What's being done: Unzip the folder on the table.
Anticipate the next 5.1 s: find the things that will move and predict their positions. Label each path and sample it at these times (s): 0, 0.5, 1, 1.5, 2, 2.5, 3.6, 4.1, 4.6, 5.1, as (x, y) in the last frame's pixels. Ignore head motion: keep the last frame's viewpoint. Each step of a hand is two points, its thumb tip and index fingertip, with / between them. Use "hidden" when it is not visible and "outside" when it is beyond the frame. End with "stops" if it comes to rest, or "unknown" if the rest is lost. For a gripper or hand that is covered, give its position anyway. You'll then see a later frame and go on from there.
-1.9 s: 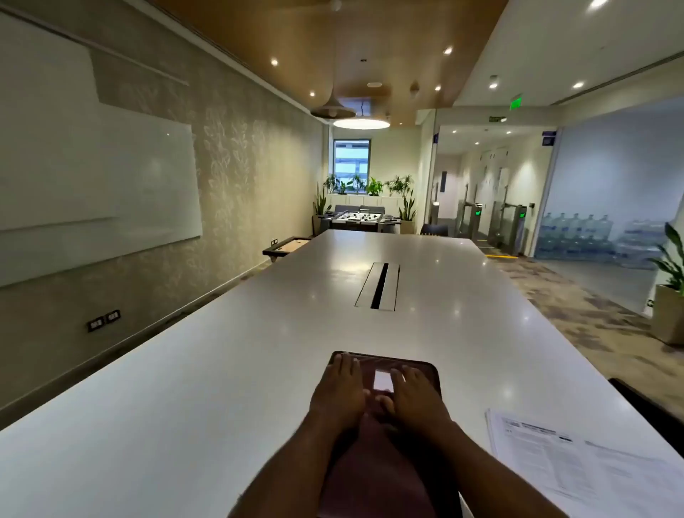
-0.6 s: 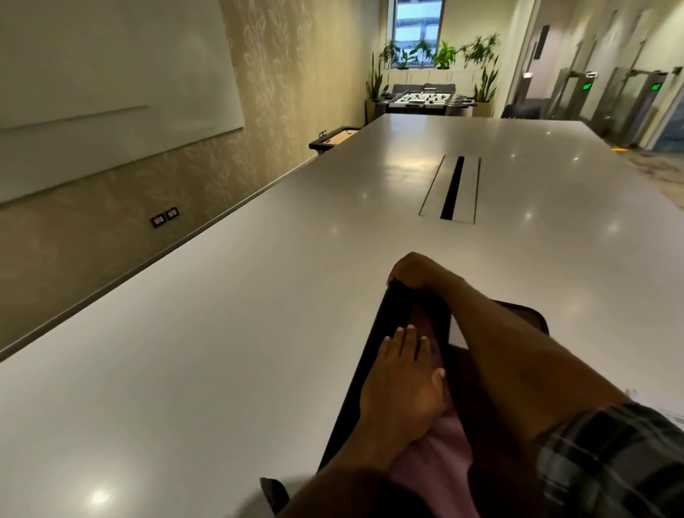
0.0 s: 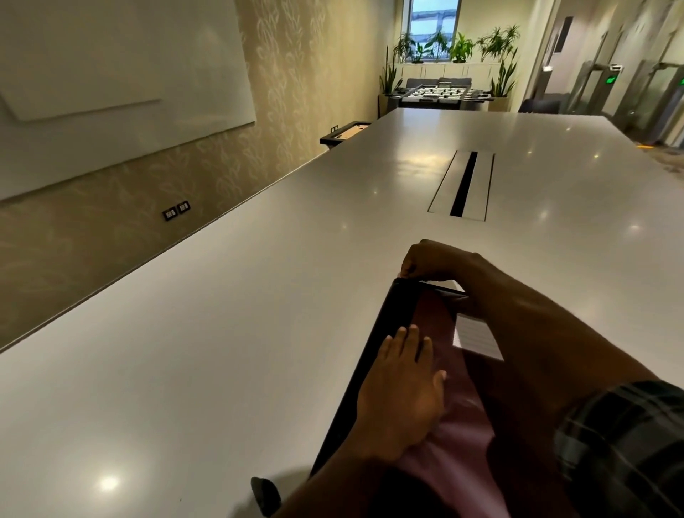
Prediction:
maroon zippered folder: (449, 411) (449, 411) (449, 411) (449, 411) (435, 411) (444, 421) (463, 455) (450, 452) (451, 451) (451, 476)
left hand: (440, 367)/(424, 330) (439, 368)/(426, 331) (438, 366)/(427, 330) (436, 365)/(424, 331) (590, 495)/(533, 401) (595, 496)/(547, 410) outside/(573, 503) outside outside outside
right hand: (411, 277)/(406, 281) (473, 286)/(469, 290) (560, 318)/(546, 319) (580, 358)/(563, 356) (580, 368)/(569, 371) (596, 441)/(596, 448) outside outside outside outside

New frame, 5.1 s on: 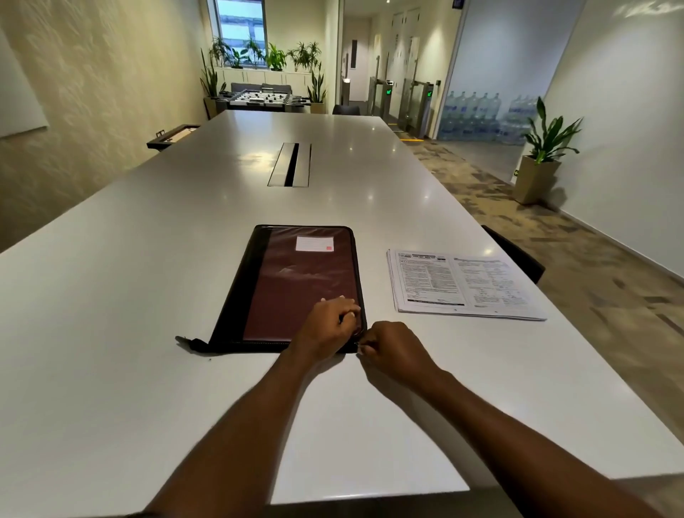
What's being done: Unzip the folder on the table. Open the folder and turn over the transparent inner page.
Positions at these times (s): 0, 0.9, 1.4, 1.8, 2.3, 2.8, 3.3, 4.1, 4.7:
maroon zippered folder: (293, 284) (310, 284) (312, 286) (304, 286) (297, 287) (293, 286) (291, 277) (242, 261) (266, 241)
left hand: (350, 312)/(360, 312) (316, 354)/(313, 365) (291, 355)/(288, 368) (264, 366)/(267, 367) (198, 367)/(200, 366) (181, 371)/(182, 369) (228, 325)/(228, 311) (170, 272)/(178, 290) (232, 268)/(176, 263)
right hand: (364, 347)/(363, 357) (354, 326)/(368, 331) (346, 323)/(363, 326) (348, 313)/(357, 314) (348, 313)/(360, 317) (349, 314)/(358, 319) (313, 239)/(326, 264) (345, 318)/(329, 310) (329, 320)/(318, 307)

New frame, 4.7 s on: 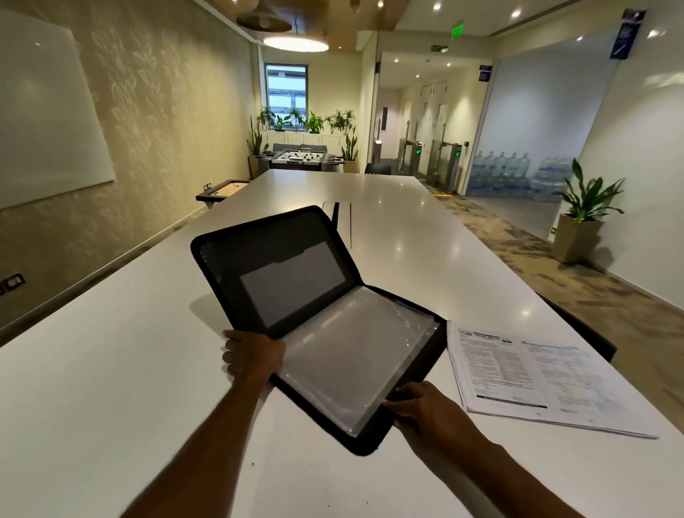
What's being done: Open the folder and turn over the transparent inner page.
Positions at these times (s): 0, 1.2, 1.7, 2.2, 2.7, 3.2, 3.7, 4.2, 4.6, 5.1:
maroon zippered folder: (321, 320) (336, 318) (342, 324) stops
transparent plastic inner page: (358, 352) (358, 352) (358, 352) (343, 355) (348, 290) (344, 286) stops
left hand: (279, 343)/(223, 336) (275, 329)/(259, 323) (269, 330)/(263, 338) (269, 327)/(266, 333) (358, 310)/(353, 279) (409, 361)/(395, 340) (405, 343)/(405, 327) (405, 343)/(402, 323) (408, 347)/(406, 333) (437, 328)/(424, 312)
right hand: (388, 419)/(375, 401) (371, 398)/(369, 389) (377, 417)/(372, 405) (408, 377)/(400, 357) (396, 264)/(395, 269) (421, 247)/(418, 267) (414, 305)/(390, 341) (405, 311)/(383, 334) (427, 290)/(395, 328) (459, 337)/(455, 356)

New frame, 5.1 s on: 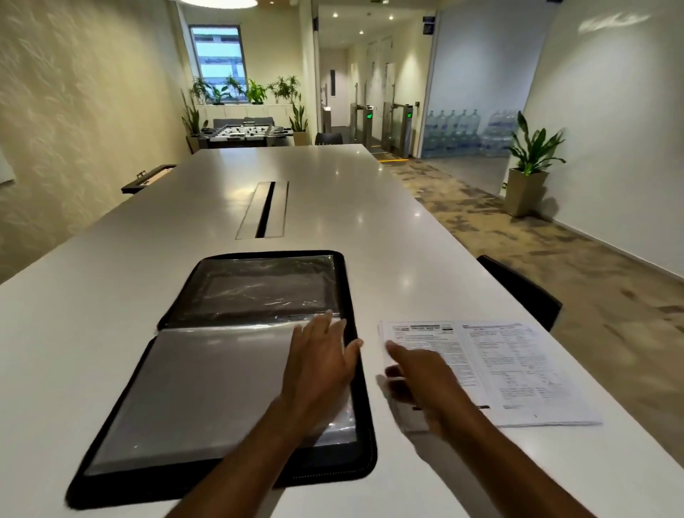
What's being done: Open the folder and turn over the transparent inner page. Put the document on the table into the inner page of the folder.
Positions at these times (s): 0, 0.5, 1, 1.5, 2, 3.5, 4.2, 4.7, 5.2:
printed paper document: (481, 368) (482, 375) (498, 313) (470, 299) (485, 322) (422, 322) (428, 325) (415, 326) (414, 325)
left hand: (358, 336)/(346, 315) (454, 338)/(430, 325) (425, 293)/(429, 296) (402, 304)/(398, 308) (336, 348)/(325, 327) (314, 361)/(322, 335) (344, 373)/(340, 374) (354, 412)/(348, 401) (351, 410)/(359, 368)
right hand: (384, 344)/(382, 368) (505, 402)/(497, 413) (514, 358)/(517, 368) (481, 322)/(487, 328) (485, 347)/(487, 336) (404, 360)/(423, 337) (401, 359)/(419, 341) (402, 355)/(409, 341) (398, 357)/(403, 342)

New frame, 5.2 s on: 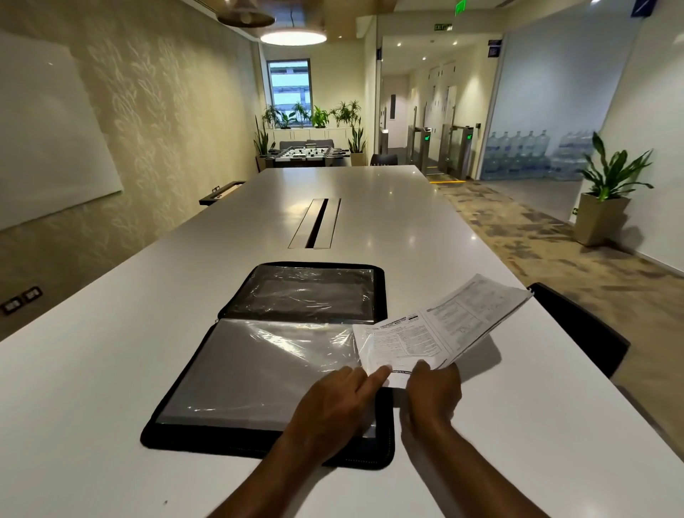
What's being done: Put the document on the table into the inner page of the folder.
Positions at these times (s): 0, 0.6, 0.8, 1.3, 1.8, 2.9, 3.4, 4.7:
maroon zippered folder: (291, 347) (291, 347) (291, 347) (291, 347) (291, 347) (291, 347) (302, 341) (323, 354)
printed paper document: (438, 333) (415, 346) (404, 353) (369, 360) (328, 363) (284, 346) stops
left hand: (373, 406)/(383, 368) (385, 408)/(390, 370) (371, 403)/(373, 369) (374, 399)/(375, 394) (370, 404)/(373, 397) (386, 405)/(379, 403) (240, 302)/(245, 308) (229, 327)/(228, 326)
right hand: (423, 365)/(431, 353) (390, 370)/(392, 357) (406, 363)/(405, 358) (411, 364)/(403, 363) (411, 379)/(403, 376) (379, 365)/(378, 373) (377, 310)/(391, 322) (427, 315)/(418, 305)

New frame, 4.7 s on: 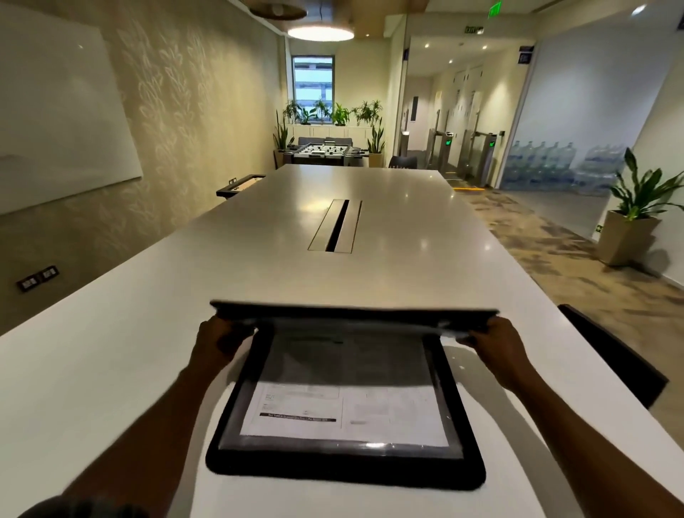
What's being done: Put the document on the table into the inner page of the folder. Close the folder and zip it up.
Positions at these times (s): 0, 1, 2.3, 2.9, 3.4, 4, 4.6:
maroon zippered folder: (348, 374) (367, 402) (356, 396) (352, 408) (347, 406) (344, 403) (352, 403)
left hand: (248, 334)/(247, 333) (294, 431)/(264, 436) (249, 445)/(261, 443) (227, 489)/(248, 468) (215, 470)/(246, 452) (219, 473)/(241, 448) (226, 454)/(244, 441)
right hand: (462, 340)/(453, 328) (434, 407)/(451, 416) (431, 449)/(440, 454) (219, 511)/(246, 512) (221, 499)/(238, 489) (250, 481)/(254, 474) (446, 501)/(440, 509)

